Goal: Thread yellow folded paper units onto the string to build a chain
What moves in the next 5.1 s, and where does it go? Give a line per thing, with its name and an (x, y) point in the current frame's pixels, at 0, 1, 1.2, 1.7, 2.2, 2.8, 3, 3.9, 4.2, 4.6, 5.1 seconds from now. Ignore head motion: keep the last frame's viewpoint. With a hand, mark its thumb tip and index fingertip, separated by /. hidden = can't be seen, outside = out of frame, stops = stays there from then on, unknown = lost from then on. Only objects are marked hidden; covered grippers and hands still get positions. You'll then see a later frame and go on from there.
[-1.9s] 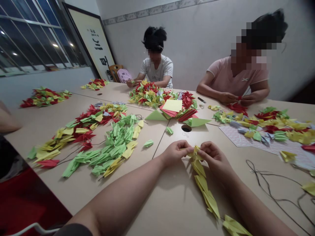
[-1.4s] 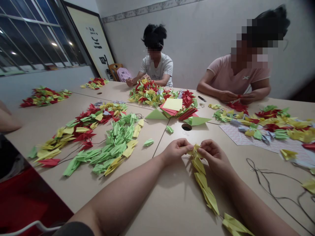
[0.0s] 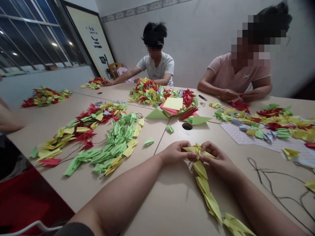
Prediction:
left hand: (198, 155)/(190, 152) (199, 151)/(192, 153) (199, 151)/(192, 154) (197, 151)/(191, 154) (198, 153)/(190, 151) (199, 157)/(190, 152) (199, 157)/(191, 153) (198, 152)/(195, 153) (194, 149)/(193, 151) (192, 151)/(193, 153) (195, 155)/(195, 155)
right hand: (200, 154)/(203, 152) (199, 154)/(201, 156) (198, 152)/(201, 153) (199, 151)/(203, 153) (199, 153)/(201, 147) (200, 154)/(203, 148) (200, 154)/(202, 147) (202, 147)/(202, 147) (199, 149)/(201, 149) (202, 147)/(201, 147) (210, 142)/(207, 150)

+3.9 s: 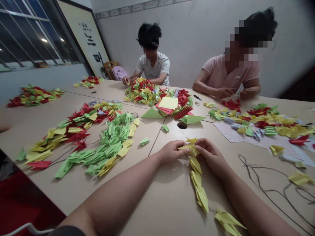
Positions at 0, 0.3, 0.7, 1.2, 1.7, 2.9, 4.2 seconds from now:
yellow folded paper chain on string: (199, 190) (199, 189) (199, 189) (198, 191) (197, 188) (200, 186) (202, 183)
left hand: (191, 151)/(190, 152) (188, 148)/(187, 150) (187, 149)/(187, 151) (190, 154)/(190, 153) (186, 147)/(185, 149) (184, 142)/(182, 145) (189, 151)/(186, 153)
right hand: (196, 145)/(196, 145) (193, 148)/(195, 148) (196, 145)/(195, 146) (203, 141)/(201, 148) (196, 150)/(198, 152) (199, 144)/(200, 149) (196, 146)/(197, 149)

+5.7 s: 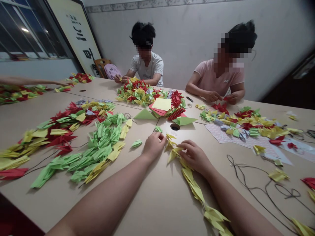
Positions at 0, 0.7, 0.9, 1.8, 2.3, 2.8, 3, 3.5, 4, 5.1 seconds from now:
left hand: (166, 137)/(164, 141) (163, 139)/(166, 139) (167, 140)/(168, 140) (169, 143)/(168, 145) (167, 140)/(166, 143) (167, 140)/(165, 142) (168, 140)/(166, 142) (168, 138)/(169, 142) (167, 140)/(169, 142) (165, 135)/(169, 136)
right hand: (181, 151)/(177, 148) (180, 155)/(180, 157) (181, 152)/(182, 155) (181, 153)/(180, 155) (180, 155)/(178, 156) (181, 157)/(179, 158) (181, 156)/(179, 157) stops

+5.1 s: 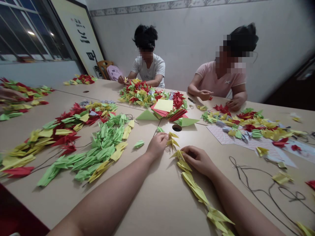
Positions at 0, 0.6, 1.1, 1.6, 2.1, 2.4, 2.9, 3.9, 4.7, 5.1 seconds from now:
left hand: (167, 135)/(171, 137) (170, 142)/(170, 140) (171, 141)/(169, 142) (176, 157)/(172, 157) (171, 148)/(170, 150) (171, 148)/(171, 150) (175, 148)/(175, 150) (178, 148)/(174, 152) (181, 153)/(179, 152) (180, 153)/(181, 152)
right hand: (183, 154)/(181, 156) (183, 154)/(182, 156) (182, 156)/(182, 158) (182, 154)/(182, 156) (182, 154)/(183, 155) (179, 158)/(179, 158) (182, 150)/(182, 153) (180, 149)/(183, 155) (183, 148)/(184, 151) (182, 152)/(184, 153)

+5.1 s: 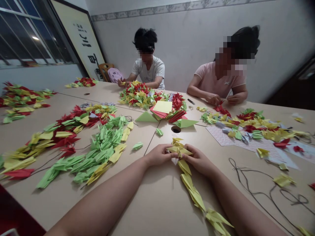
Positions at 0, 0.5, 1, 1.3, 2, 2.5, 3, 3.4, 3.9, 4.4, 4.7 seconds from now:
yellow folded paper chain on string: (194, 193) (194, 194) (192, 192) (192, 193) (195, 199) (194, 196) (196, 195) (201, 195) (196, 194) (195, 196) (195, 196)
left hand: (178, 155)/(179, 154) (179, 162)/(176, 161) (174, 153)/(171, 154) (172, 151)/(170, 152) (172, 153)/(170, 155) (181, 170)/(178, 167) (182, 171)/(180, 167) (183, 170)/(181, 169) (183, 170)/(184, 170) (184, 168)/(182, 167) (183, 169)/(179, 166)
right hand: (180, 154)/(182, 155) (182, 158)/(185, 161) (183, 153)/(186, 156) (190, 149)/(193, 150) (185, 170)/(185, 166) (187, 173)/(185, 167) (189, 170)/(186, 169) (190, 164)/(188, 166) (190, 166)/(189, 169) (186, 167)/(186, 170) (185, 167)/(186, 170)

